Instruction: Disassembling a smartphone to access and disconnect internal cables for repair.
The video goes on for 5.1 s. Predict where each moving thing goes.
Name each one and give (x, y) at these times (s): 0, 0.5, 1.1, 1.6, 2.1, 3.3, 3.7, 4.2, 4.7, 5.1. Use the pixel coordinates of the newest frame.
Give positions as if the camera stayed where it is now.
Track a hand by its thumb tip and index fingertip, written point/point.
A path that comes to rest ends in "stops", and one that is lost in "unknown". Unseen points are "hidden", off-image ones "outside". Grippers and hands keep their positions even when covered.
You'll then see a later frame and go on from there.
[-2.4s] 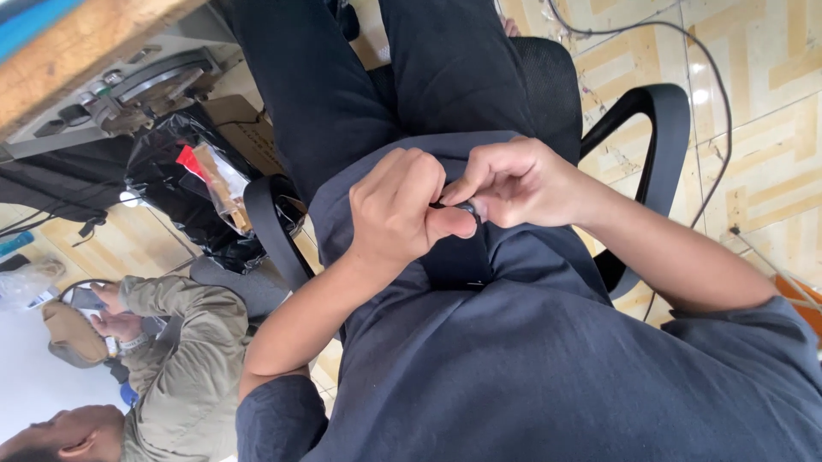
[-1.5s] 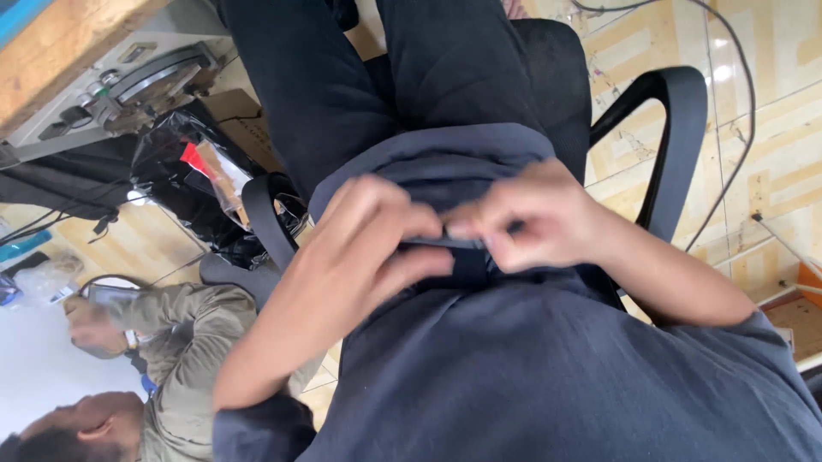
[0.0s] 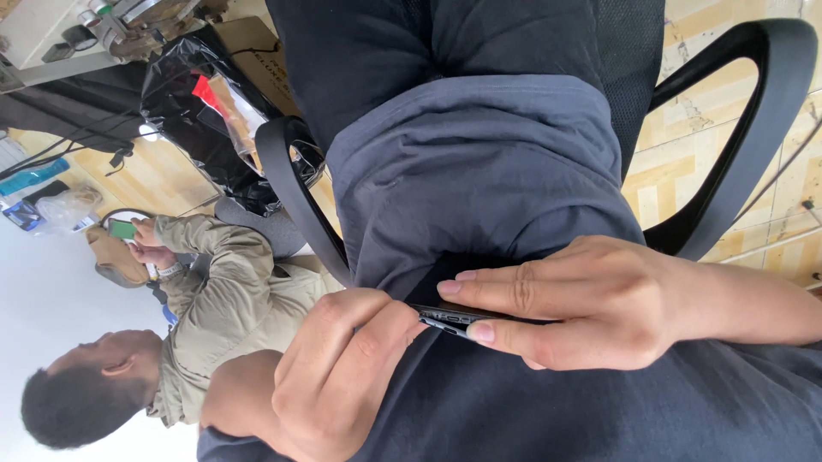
black smartphone: (457, 303) (455, 311) (449, 306) (445, 315) (444, 308) (451, 199) (427, 205) (396, 214) (266, 217) (273, 181)
left hand: (414, 302)/(418, 314) (417, 307)/(410, 323) (417, 309)/(401, 309) (418, 314)/(404, 315) (418, 314)/(397, 308) (496, 255)/(441, 140) (451, 239)/(428, 141) (431, 268)/(402, 153) (300, 300)/(281, 143) (279, 302)/(235, 109)
right hand: (513, 352)/(484, 321) (496, 339)/(479, 337) (507, 343)/(479, 326) (511, 359)/(476, 329) (506, 356)/(471, 324) (485, 203)/(480, 179) (434, 161)/(431, 160) (420, 216)/(410, 149) (446, 153)/(419, 127) (426, 194)/(388, 138)

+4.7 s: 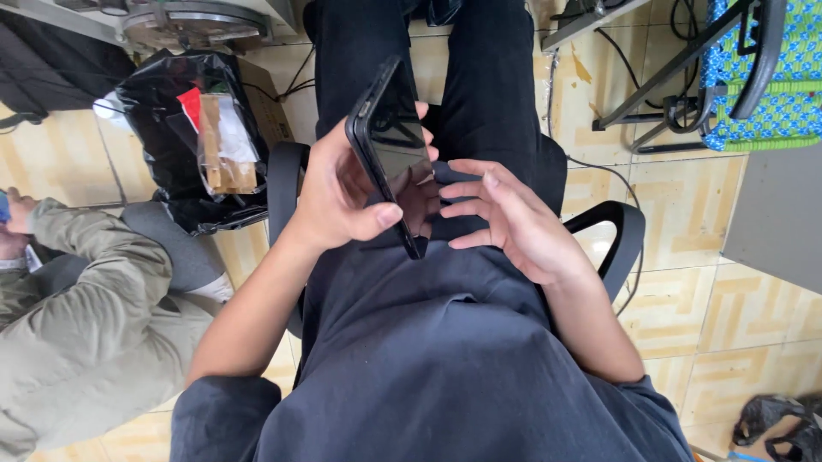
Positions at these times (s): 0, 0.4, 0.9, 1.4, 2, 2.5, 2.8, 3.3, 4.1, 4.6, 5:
black smartphone: (390, 154) (381, 143) (443, 178) (411, 132) (416, 133) (439, 158) (443, 164) (437, 157) (483, 157) (457, 180) (451, 190)
left hand: (401, 213)/(412, 118) (391, 206)/(396, 86) (390, 307)/(404, 172) (354, 133)/(460, 147) (357, 138)/(459, 133) (361, 158)/(448, 124) (361, 159)/(453, 130) (349, 161)/(459, 143) (446, 238)/(465, 183) (438, 221)/(459, 197) (437, 226)/(460, 201)
right hand: (487, 173)/(451, 164) (477, 188)/(440, 159) (473, 164)/(471, 101) (448, 210)/(496, 135) (440, 265)/(457, 200) (455, 230)/(523, 128) (454, 233)/(522, 134) (484, 201)/(537, 110) (491, 151)/(494, 93) (468, 156)/(456, 132) (464, 154)/(438, 133)

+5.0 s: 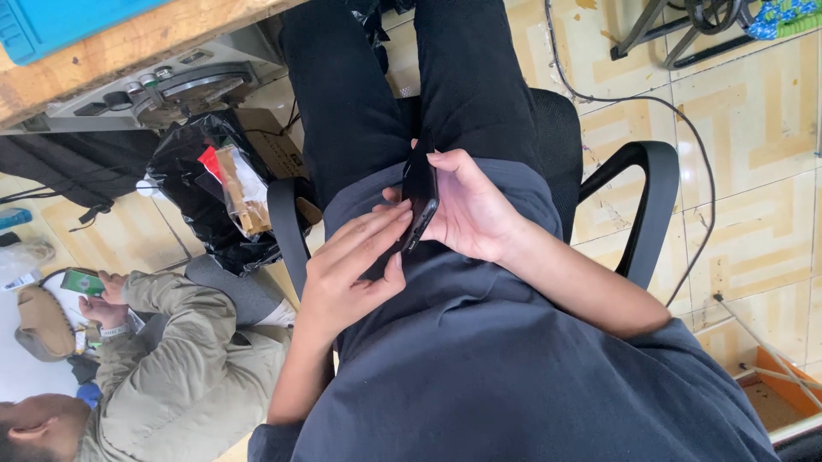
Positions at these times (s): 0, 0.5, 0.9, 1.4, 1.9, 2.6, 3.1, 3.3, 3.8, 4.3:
black smartphone: (420, 199) (401, 176) (377, 134) (382, 118) (385, 124) (382, 127) (384, 136) stops
left hand: (403, 244)/(414, 217) (384, 218)/(389, 190) (362, 189)/(361, 171) (364, 180)/(361, 165) (366, 186)/(366, 166) (364, 193)/(362, 169) (369, 207)/(371, 173) stops
right hand: (429, 156)/(407, 138) (407, 142)/(400, 120) (370, 135)/(379, 88) (370, 125)/(386, 69) (372, 129)/(387, 73) (368, 133)/(386, 75) (369, 154)/(377, 85) (368, 156)/(377, 88) stops

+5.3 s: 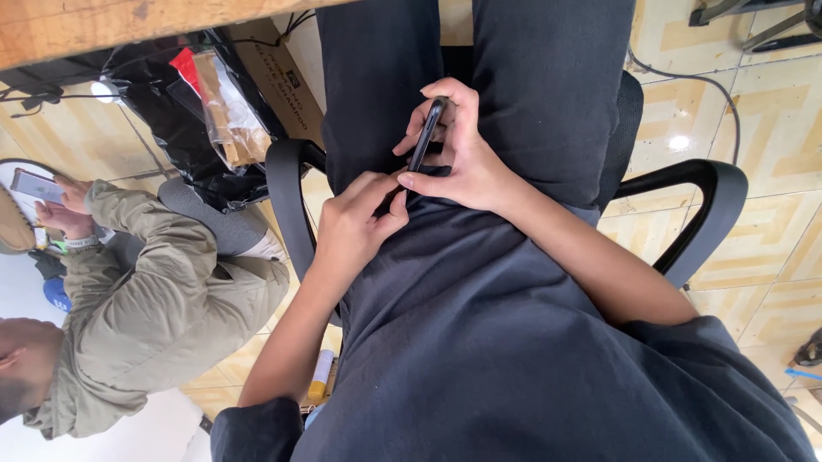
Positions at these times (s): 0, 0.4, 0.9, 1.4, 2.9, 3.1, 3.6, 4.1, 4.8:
left hand: (400, 194)/(402, 178) (400, 184)/(398, 184) (407, 189)/(405, 184) (409, 189)/(405, 184) (393, 210)/(398, 181) stops
right hand: (400, 179)/(425, 96) (401, 178)/(422, 95) (411, 183)/(422, 105) (418, 180)/(424, 102) (421, 151)/(442, 77) (420, 148)/(443, 78) (424, 153)/(441, 80) (424, 157)/(440, 84) (422, 161)/(439, 87)

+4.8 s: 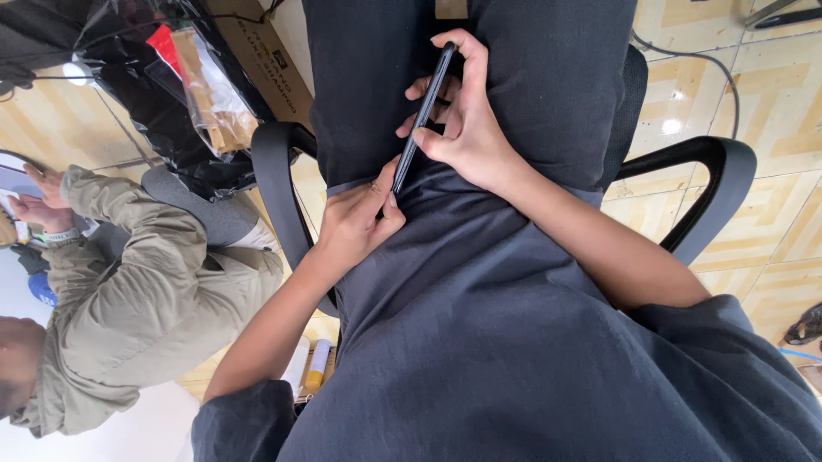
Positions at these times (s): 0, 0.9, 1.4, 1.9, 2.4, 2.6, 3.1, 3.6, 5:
black smartphone: (423, 118) (443, 187) (394, 212) (404, 154) (410, 140) (415, 129) (414, 140) (411, 138) (402, 195)
left hand: (387, 190)/(392, 161) (448, 253)/(434, 184) (433, 250)/(395, 161) (425, 202)/(390, 97) (418, 185)/(396, 88) (406, 179)/(402, 114) (402, 182)/(403, 135) (393, 176)/(396, 133) (433, 227)/(382, 142)
right hand: (417, 133)/(436, 46) (454, 125)/(419, 112) (425, 187)/(423, 100) (409, 200)/(398, 149) (410, 178)/(406, 136) (412, 174)/(411, 125) (407, 178)/(408, 130) (402, 178)/(406, 126) (397, 214)/(388, 140)

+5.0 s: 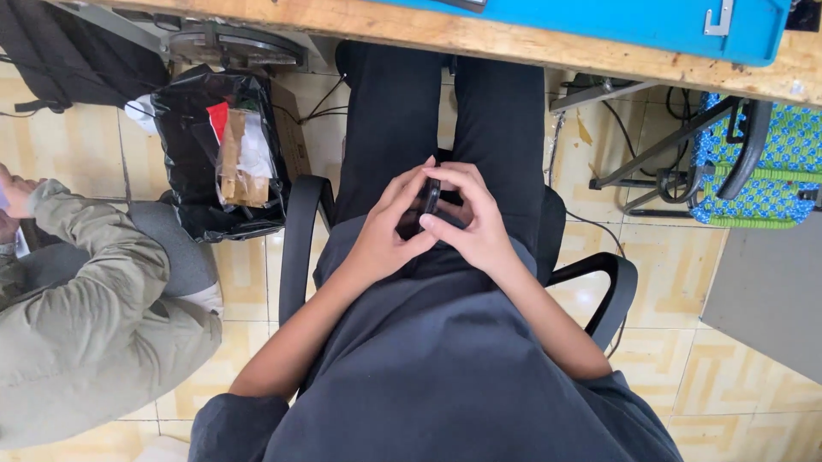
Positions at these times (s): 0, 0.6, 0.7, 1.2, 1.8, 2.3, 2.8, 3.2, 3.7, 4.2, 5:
left hand: (443, 230)/(429, 164) (404, 231)/(411, 198) (403, 230)/(410, 200) (407, 229)/(415, 200) (410, 232)/(418, 204) (414, 233)/(421, 208) (415, 221)/(427, 192) (414, 226)/(426, 198) (412, 228)/(423, 201) (410, 225)/(423, 199) (421, 233)/(428, 165)
right hand: (421, 218)/(430, 167) (404, 230)/(412, 197) (403, 232)/(411, 202) (409, 226)/(411, 212) (407, 231)/(411, 222) (418, 234)/(418, 228) (415, 223)/(416, 211) (416, 223)/(417, 211) (414, 223)/(417, 212) (413, 220)/(416, 209) (412, 239)/(420, 222)

